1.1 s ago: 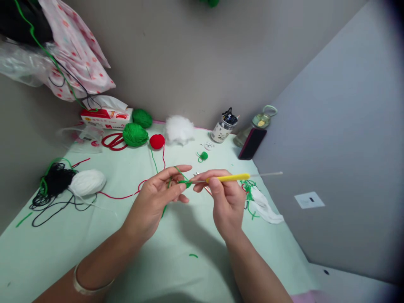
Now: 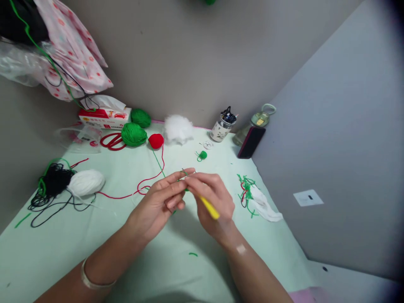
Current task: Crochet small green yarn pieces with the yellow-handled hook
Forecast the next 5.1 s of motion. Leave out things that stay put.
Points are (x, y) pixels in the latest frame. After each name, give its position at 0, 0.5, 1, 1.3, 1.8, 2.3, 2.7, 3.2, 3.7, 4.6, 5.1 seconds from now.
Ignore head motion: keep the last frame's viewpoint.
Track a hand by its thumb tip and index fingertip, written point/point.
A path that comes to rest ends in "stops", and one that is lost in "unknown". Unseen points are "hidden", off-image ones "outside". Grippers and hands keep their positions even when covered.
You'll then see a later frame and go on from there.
yellow-handled crochet hook: (208, 206) (224, 171) (206, 210) (221, 182) (224, 177) (225, 182) (230, 181) (223, 190) (224, 170) (220, 187) (220, 180)
small green crochet piece: (186, 187) (189, 182) (188, 183) (188, 183) (185, 183) (184, 182) (183, 179) (185, 179) (188, 183) stops
right hand: (196, 186)/(185, 182) (209, 171)/(199, 174) (196, 188)/(185, 184) (202, 177)/(192, 178) (205, 175)/(196, 177) (204, 180)/(193, 180) (208, 179)/(197, 177) (200, 183)/(191, 179) (211, 170)/(200, 175) (196, 183)/(186, 180) (201, 175)/(194, 177)

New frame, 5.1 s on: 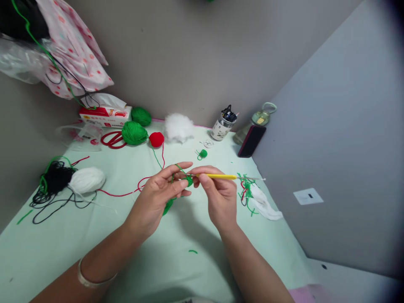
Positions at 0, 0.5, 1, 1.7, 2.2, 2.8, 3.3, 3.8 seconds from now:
yellow-handled crochet hook: (220, 177) (217, 200) (220, 194) (226, 177) (223, 190) (224, 169) (216, 200) (220, 179)
left hand: (190, 179)/(192, 164) (188, 180)/(187, 162) (183, 182)/(187, 174) (187, 178)/(189, 162) (185, 173)/(188, 166) (188, 177)/(191, 165) (189, 180)/(187, 163) (191, 178)/(190, 162)
right hand: (202, 172)/(194, 174) (199, 189)/(187, 184) (198, 189)/(187, 184) (208, 175)/(197, 176) (201, 181)/(191, 176) (211, 168)/(201, 173) (195, 189)/(183, 185) (201, 174)/(191, 175)

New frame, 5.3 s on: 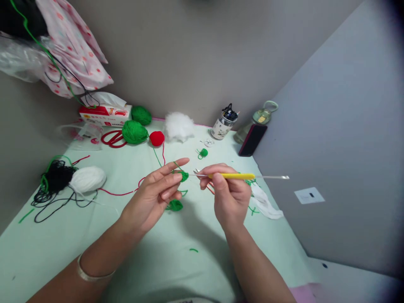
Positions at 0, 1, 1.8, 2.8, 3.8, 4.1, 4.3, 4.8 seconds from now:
yellow-handled crochet hook: (232, 176) (225, 168) (233, 189) (231, 185) (204, 207) (225, 176) (225, 173) (227, 187)
right hand: (211, 175)/(199, 175) (211, 168)/(201, 171) (208, 186)/(196, 182) (208, 181)/(198, 179) (193, 184)/(183, 179) (205, 173)/(196, 174) (205, 171)/(197, 172) (204, 183)/(193, 179)

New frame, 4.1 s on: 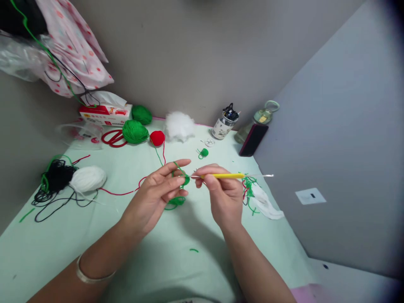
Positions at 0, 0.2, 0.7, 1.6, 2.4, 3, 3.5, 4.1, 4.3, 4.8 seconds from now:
yellow-handled crochet hook: (225, 176) (226, 173) (228, 187) (223, 180) (224, 169) (228, 183) (210, 207) (224, 196) (226, 191) (223, 178)
right hand: (206, 173)/(196, 174) (205, 171)/(197, 172) (205, 183)/(193, 179) (202, 175)/(192, 175) (209, 168)/(200, 171) (206, 181)/(194, 179) (194, 188)/(183, 183) (199, 185)/(191, 179) (205, 182)/(196, 179) (202, 175)/(192, 175)

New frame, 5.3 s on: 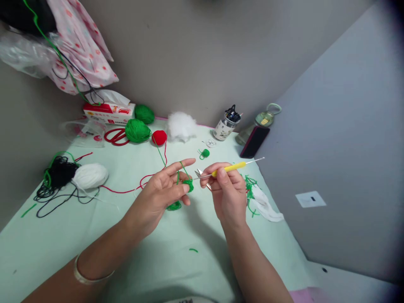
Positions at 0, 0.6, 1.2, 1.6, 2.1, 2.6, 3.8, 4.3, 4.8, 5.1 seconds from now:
yellow-handled crochet hook: (230, 168) (229, 166) (236, 175) (236, 177) (232, 174) (230, 170) (232, 168) (235, 185) (218, 224) (230, 203)
small green crochet piece: (189, 185) (189, 184) (188, 182) (189, 183) (191, 185) (193, 181) (192, 181) (188, 178) stops
left hand: (193, 182)/(195, 160) (194, 182)/(196, 164) (193, 179)/(194, 164) (193, 181)/(194, 163) (194, 182)/(188, 152) (193, 178)/(188, 155) (193, 178)/(190, 158) (190, 179)/(187, 159) (192, 179)/(183, 155) (191, 177)/(191, 159)
right hand: (219, 167)/(209, 172) (221, 165)/(211, 172) (221, 173)/(210, 176) (219, 175)/(206, 179) (218, 172)/(207, 176) (218, 168)/(209, 174) (222, 165)/(211, 172) (212, 179)/(200, 180) (194, 196)/(187, 190) (202, 190)/(194, 184)

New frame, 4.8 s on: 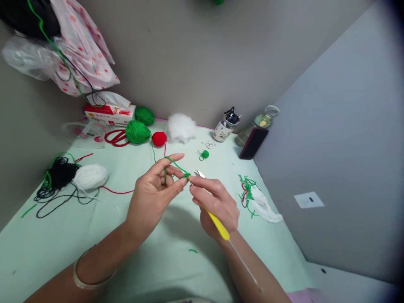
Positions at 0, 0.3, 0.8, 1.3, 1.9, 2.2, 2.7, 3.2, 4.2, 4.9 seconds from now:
yellow-handled crochet hook: (218, 223) (230, 203) (230, 184) (226, 179) (233, 182) (238, 179) (235, 179) (218, 207) (231, 172) (217, 213)
small green crochet piece: (186, 176) (186, 179) (189, 183) (190, 183) (189, 182) (188, 181) (189, 183) (188, 179) (193, 182) (188, 182)
left hand: (192, 179)/(183, 156) (192, 178)/(191, 160) (194, 180)/(191, 157) (197, 182)/(195, 162) (192, 175)/(195, 167) (190, 176)/(190, 173) (191, 176)/(189, 175) (193, 180)/(189, 158) (195, 180)/(196, 163) (193, 182)/(191, 160)
right hand: (194, 196)/(188, 190) (202, 190)/(195, 184) (209, 178)/(200, 178) (206, 176)/(200, 175) (213, 174)/(205, 172) (220, 174)/(211, 174) (215, 175)/(206, 175) (196, 187)/(187, 180) (211, 171)/(203, 173) (197, 190)/(186, 188)

